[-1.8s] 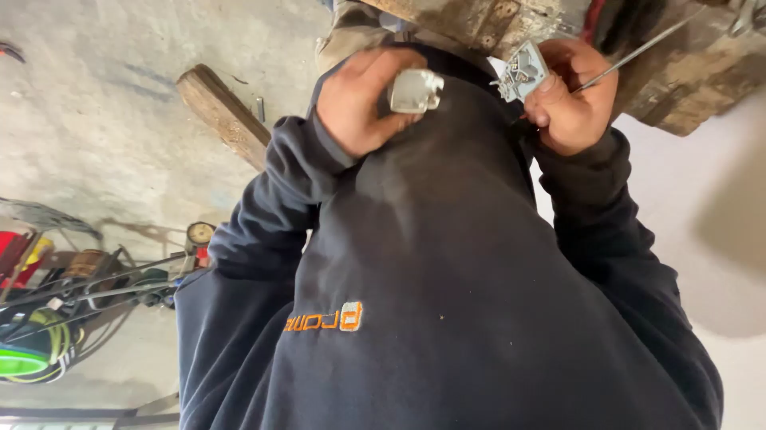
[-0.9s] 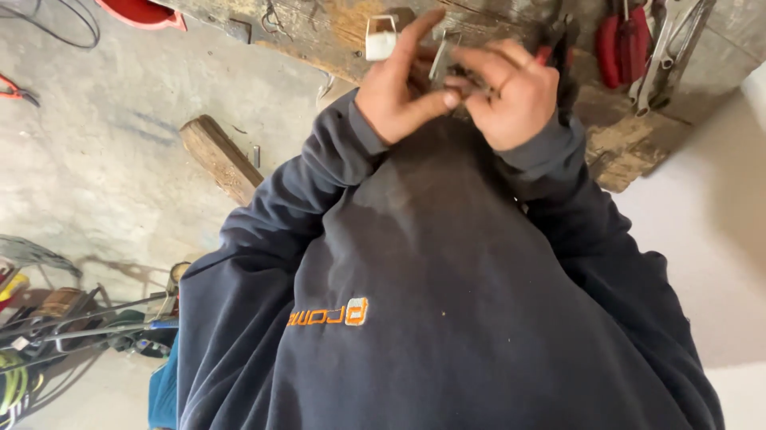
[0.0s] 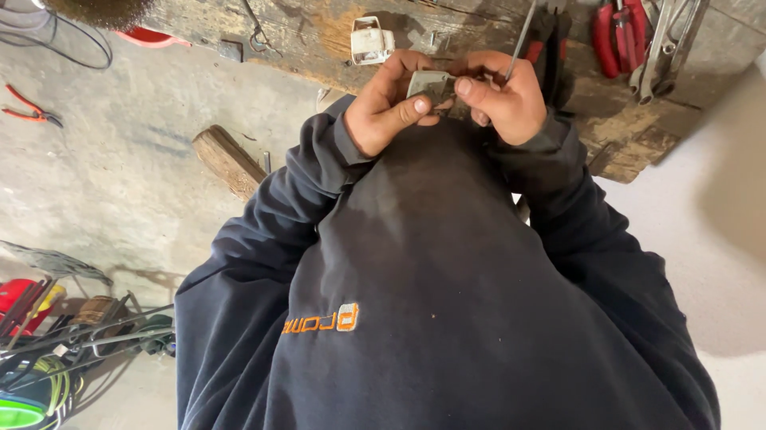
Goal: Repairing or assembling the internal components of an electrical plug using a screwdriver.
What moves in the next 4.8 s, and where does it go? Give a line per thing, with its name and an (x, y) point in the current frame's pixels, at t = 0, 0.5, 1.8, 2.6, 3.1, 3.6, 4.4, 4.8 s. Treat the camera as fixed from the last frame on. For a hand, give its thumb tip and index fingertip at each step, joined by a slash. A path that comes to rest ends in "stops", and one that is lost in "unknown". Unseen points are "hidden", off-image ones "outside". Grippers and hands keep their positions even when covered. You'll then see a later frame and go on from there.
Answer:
grey plug base with terminals: (431, 87) (413, 100) (550, 77) stops
screwdriver with black and orange handle: (510, 72) (489, 87) (493, 78) outside (685, 136) stops
left hand: (425, 103)/(432, 70) (411, 125)/(415, 85) (427, 99)/(432, 65) (405, 76)/(409, 61) (389, 98)/(406, 83) (135, 44)/(165, 32) outside (329, 76)/(329, 63)
right hand: (459, 84)/(451, 71) (439, 113)/(442, 92) (440, 92)/(445, 87) outside (402, 109)/(405, 99) (377, 127)/(377, 123) (359, 110)/(355, 115) (347, 70)/(342, 70)

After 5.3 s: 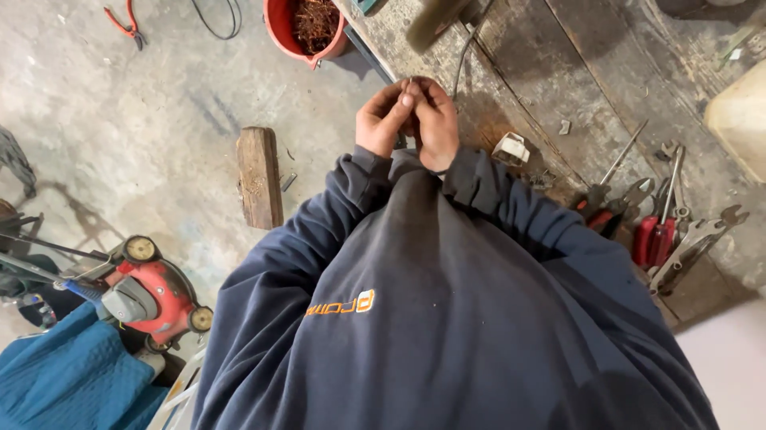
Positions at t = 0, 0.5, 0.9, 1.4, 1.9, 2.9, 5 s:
small metal screw: (407, 82) (415, 68) (414, 66) (412, 67) (411, 67) (406, 65) hidden
left hand: (406, 99)/(409, 87) (411, 81)/(413, 70) (411, 79)/(411, 67) (411, 79)/(410, 66) (407, 82)/(409, 67) (403, 80)/(409, 66) unknown
right hand: (411, 88)/(404, 92) (418, 73)/(414, 73) (417, 72)/(412, 70) (416, 73)/(411, 72) (415, 72)/(410, 70) (412, 70)/(409, 69) (601, 204)/(605, 202)

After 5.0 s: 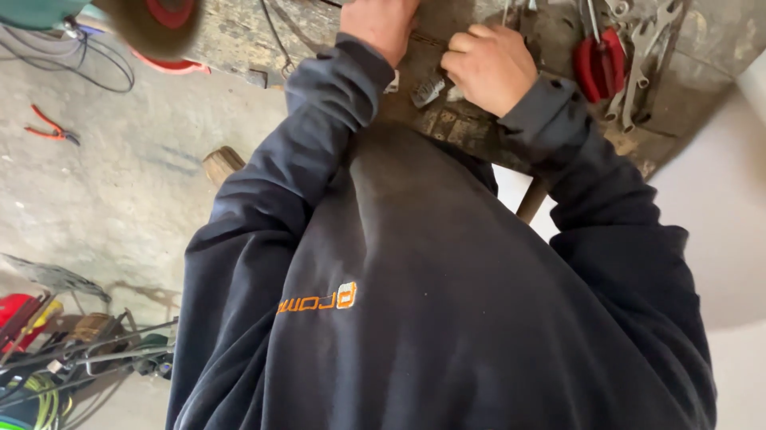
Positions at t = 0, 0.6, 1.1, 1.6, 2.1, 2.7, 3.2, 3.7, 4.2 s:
right hand: (450, 68)/(453, 64) (453, 61)/(458, 54) (442, 65)/(443, 51) (430, 74)/(440, 70) (318, 95)/(319, 89) (199, 49)/(199, 61) (198, 49)/(197, 58) (277, 65)/(281, 63) (437, 37)/(442, 35)

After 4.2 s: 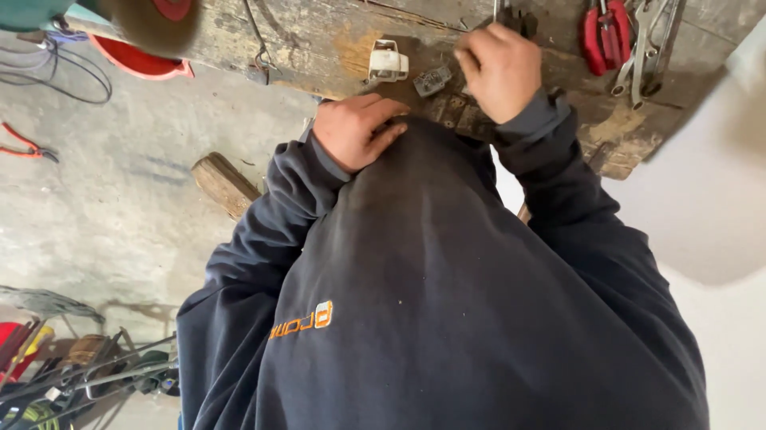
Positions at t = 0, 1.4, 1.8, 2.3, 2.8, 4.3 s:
small metal screw: hidden (230, 60) (215, 46) (227, 69) (224, 80) (221, 46)
left hand: (403, 127)/(403, 111) (229, 78)/(228, 58) (220, 69)/(222, 54) (222, 89)/(217, 69) (217, 90)/(211, 83) (221, 65)/(219, 57)
right hand: (463, 46)/(468, 44) (239, 63)/(244, 72) (219, 44)/(228, 54) (232, 75)/(240, 77) (239, 89)/(233, 81) (229, 50)/(226, 55)

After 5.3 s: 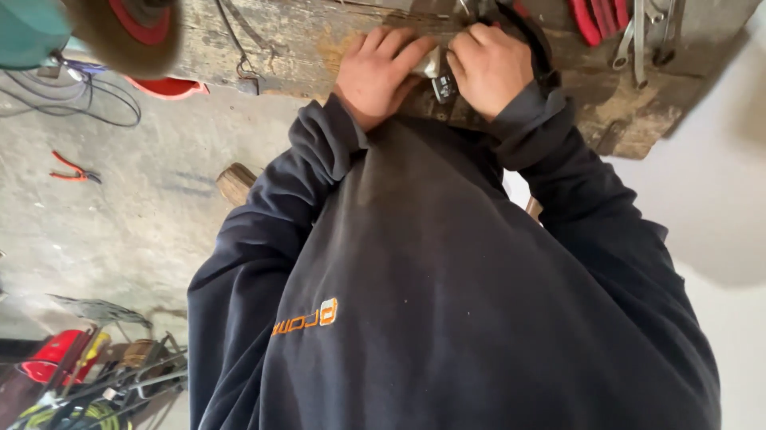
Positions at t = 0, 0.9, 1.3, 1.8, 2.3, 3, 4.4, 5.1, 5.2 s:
white plastic plug cover: (427, 62) (323, 54) stops
small metal screw: hidden hidden hidden hidden (342, 100) (211, 119) (166, 93) stops
left hand: (414, 83)/(430, 40) (371, 94)/(385, 65) (400, 88)/(411, 70) (410, 83)/(413, 74) (346, 105)/(345, 97) (205, 133)/(203, 125) (168, 112)/(159, 101) stops
right hand: (450, 51)/(458, 51) (421, 101)/(432, 57) (459, 110)/(465, 86) (444, 95)/(456, 74) (376, 113)/(375, 99) (228, 118)/(234, 119) (180, 91)/(176, 92) stops

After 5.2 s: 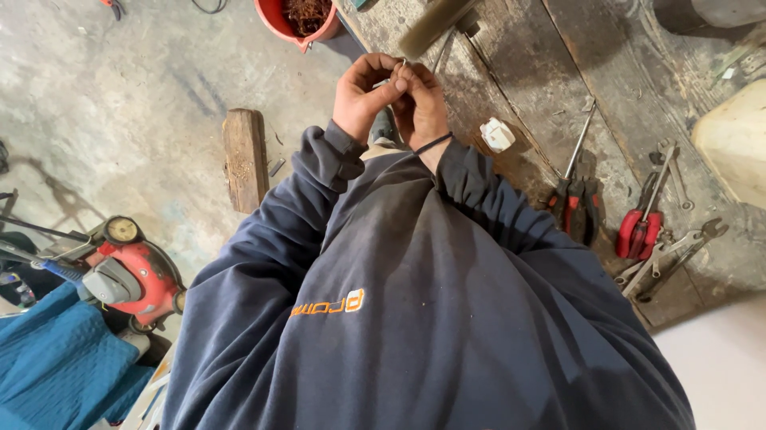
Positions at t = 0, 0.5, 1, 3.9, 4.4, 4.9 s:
small metal screw: (402, 64) (402, 63) hidden hidden (519, 212) (532, 187)
left hand: (401, 83)/(397, 64) (400, 80)/(398, 63) outside (519, 216)/(514, 212) (512, 207)/(515, 200) (517, 191)/(523, 185)
right hand: (408, 73)/(405, 72) (409, 68)/(405, 67) (409, 117)/(407, 118) (660, 281)/(662, 277) unknown

